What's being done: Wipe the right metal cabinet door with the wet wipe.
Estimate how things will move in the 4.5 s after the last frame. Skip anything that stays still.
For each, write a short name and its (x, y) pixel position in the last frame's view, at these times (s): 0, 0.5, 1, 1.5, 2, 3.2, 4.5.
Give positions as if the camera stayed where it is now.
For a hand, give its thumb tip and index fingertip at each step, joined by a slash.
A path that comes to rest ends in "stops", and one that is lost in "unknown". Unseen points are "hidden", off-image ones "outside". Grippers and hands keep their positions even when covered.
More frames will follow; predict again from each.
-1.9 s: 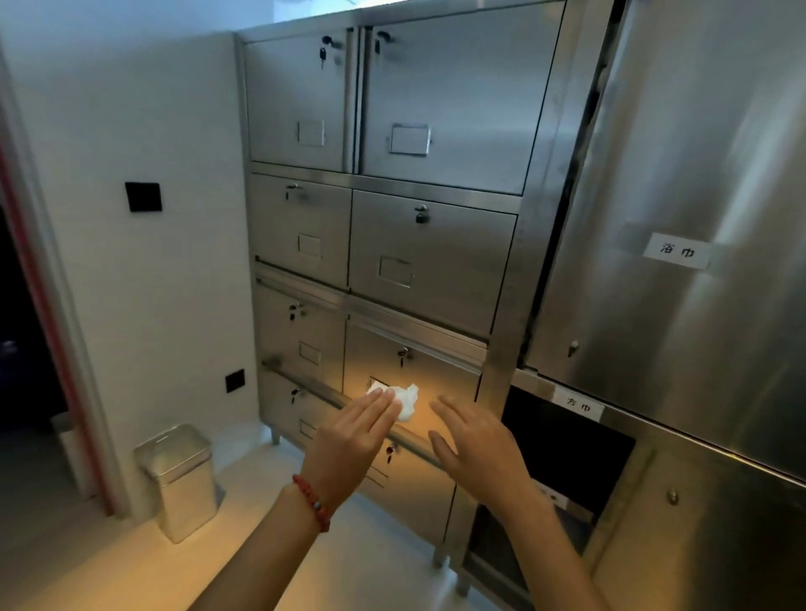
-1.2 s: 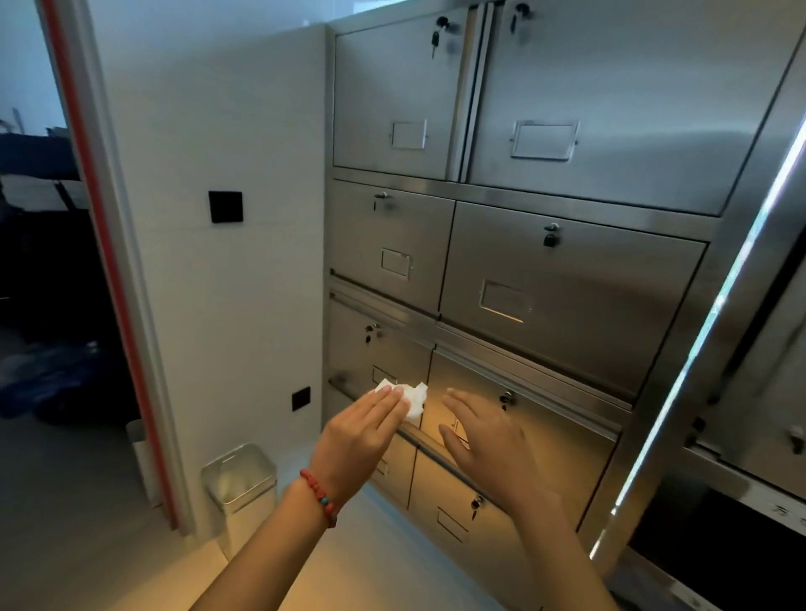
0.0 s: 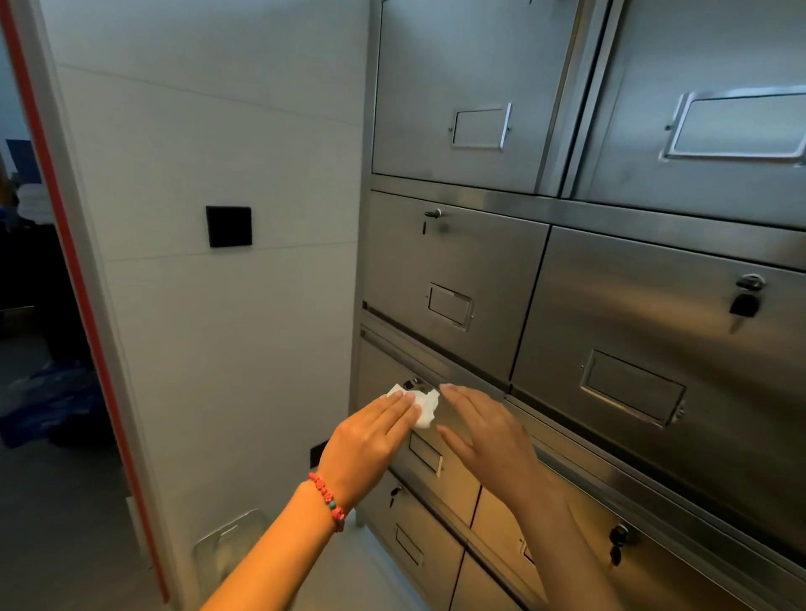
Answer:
white wet wipe: (418, 406) (394, 356) (421, 345) (483, 329) (513, 298) (564, 155) (605, 77)
left hand: (397, 451)/(416, 414) (377, 390)/(394, 359) (406, 351)/(414, 343) (467, 351)/(476, 322) (507, 305)/(515, 289) (538, 169)/(547, 151) (563, 110)/(562, 79)
right hand: (437, 432)/(439, 390) (402, 381)/(399, 348) (431, 373)/(429, 348) (485, 348)/(484, 327) (512, 302)/(514, 287) (568, 169)/(579, 148) (602, 106)/(598, 84)

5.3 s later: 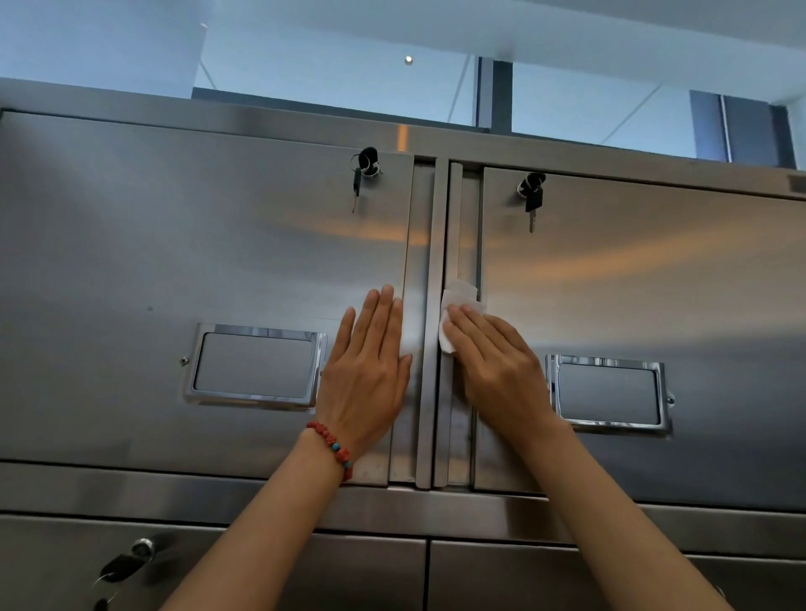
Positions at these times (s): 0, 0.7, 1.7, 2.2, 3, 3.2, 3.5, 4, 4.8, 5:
white wet wipe: (458, 314) (460, 312) (459, 307) (458, 302) (460, 273) (458, 296) (459, 287) (460, 286) (460, 279) (460, 266)
right hand: (461, 351)/(455, 319) (461, 353)/(452, 323) (463, 341)/(451, 316) (463, 329)/(452, 307) (464, 314)/(456, 283) (462, 337)/(454, 307) (459, 330)/(454, 298) (459, 325)/(455, 297) (456, 321)/(455, 293) (459, 306)/(456, 278)

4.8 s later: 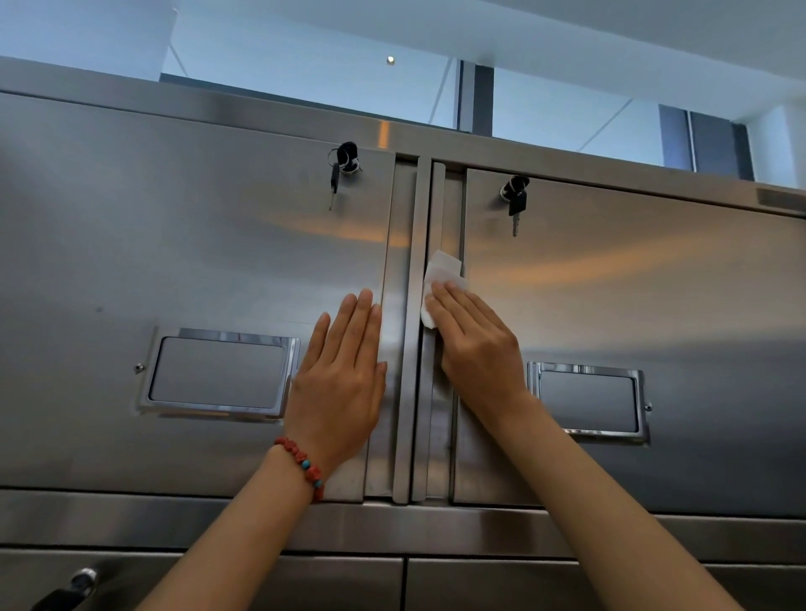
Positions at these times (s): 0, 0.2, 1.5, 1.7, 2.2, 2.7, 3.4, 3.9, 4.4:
white wet wipe: (441, 283) (441, 270) (445, 246) (444, 237) (444, 247) (444, 235) (447, 205) (446, 196) (446, 197)
right hand: (436, 327)/(436, 298) (440, 311)/(438, 282) (442, 289)/(439, 260) (442, 277)/(439, 249) (438, 289)/(438, 261) (446, 276)/(441, 247) (448, 252)/(439, 223) (453, 239)/(442, 211) (462, 241)/(444, 211)

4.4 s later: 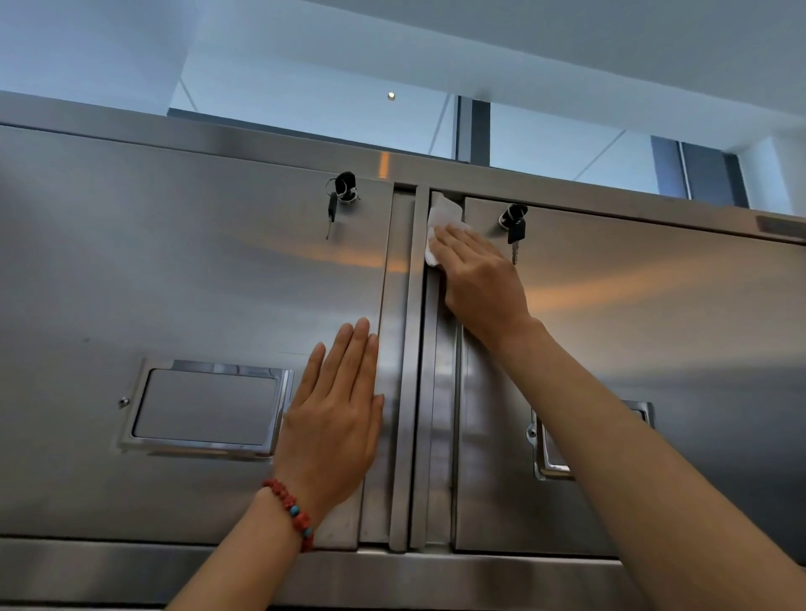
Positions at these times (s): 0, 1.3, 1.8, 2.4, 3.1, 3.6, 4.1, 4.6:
white wet wipe: (445, 226) (445, 225) (441, 280) (440, 313) (439, 317) (439, 326) (439, 345) (439, 354)
right hand: (461, 269)/(442, 239) (462, 267)/(439, 242) (454, 320)/(437, 293) (443, 357)/(435, 326) (441, 356)/(435, 328) (442, 370)/(435, 340) (442, 381)/(433, 353) (444, 392)/(433, 361)

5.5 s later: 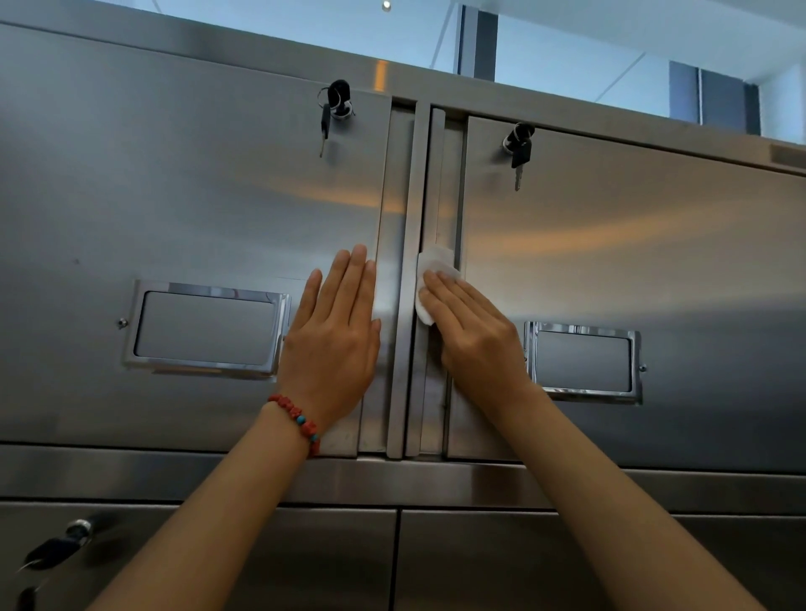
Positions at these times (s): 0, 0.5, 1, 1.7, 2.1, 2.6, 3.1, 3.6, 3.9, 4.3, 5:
white wet wipe: (435, 281) (433, 315) (433, 328) (431, 341) (431, 335) (429, 354) (430, 365) (430, 364) (430, 366) (430, 368) (427, 394)
right hand: (439, 315)/(432, 288) (437, 351)/(428, 322) (435, 354)/(426, 332) (433, 375)/(425, 347) (435, 364)/(426, 340) (431, 393)/(423, 362) (433, 399)/(423, 370) (429, 399)/(424, 368) (428, 404)/(422, 373) (430, 397)/(422, 373) (426, 425)/(420, 396)

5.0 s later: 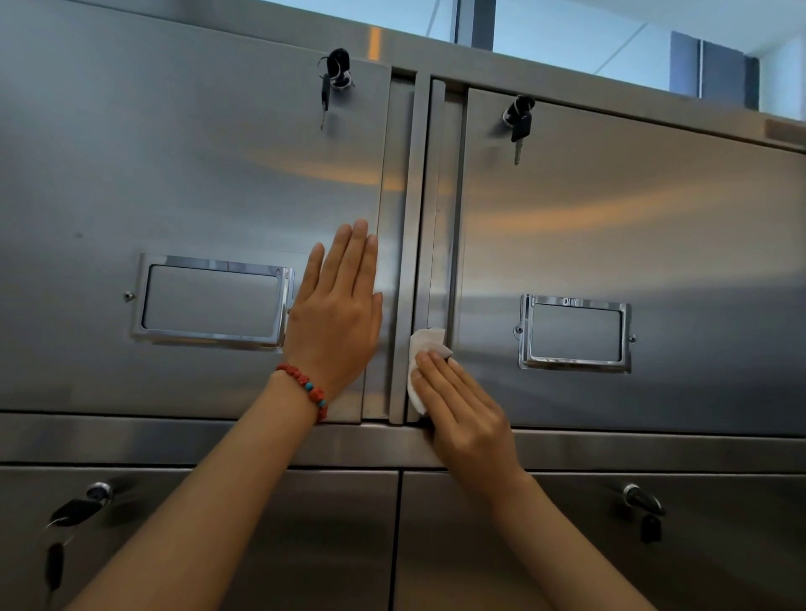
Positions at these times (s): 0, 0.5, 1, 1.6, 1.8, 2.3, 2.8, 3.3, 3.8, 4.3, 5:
white wet wipe: (427, 364) (424, 390) (432, 300) (438, 222) (438, 206) (447, 179) (417, 174) (416, 181) (416, 170) (416, 175) (417, 188)
left hand: (379, 286)/(367, 233) (378, 286)/(367, 234) (380, 286)/(367, 233) (379, 286)/(367, 236) (379, 286)/(366, 237) (380, 286)/(369, 241) (358, 265)/(340, 220) (356, 266)/(339, 220) (356, 265)/(340, 221) (357, 257)/(341, 221) (356, 264)/(340, 221)
right hand: (426, 394)/(420, 366) (422, 418)/(415, 393) (433, 334)/(427, 305) (437, 270)/(431, 236) (433, 255)/(433, 220) (440, 214)/(443, 186) (414, 221)/(412, 185) (420, 230)/(412, 193) (429, 210)/(415, 182) (433, 207)/(416, 181) (433, 219)/(419, 195)

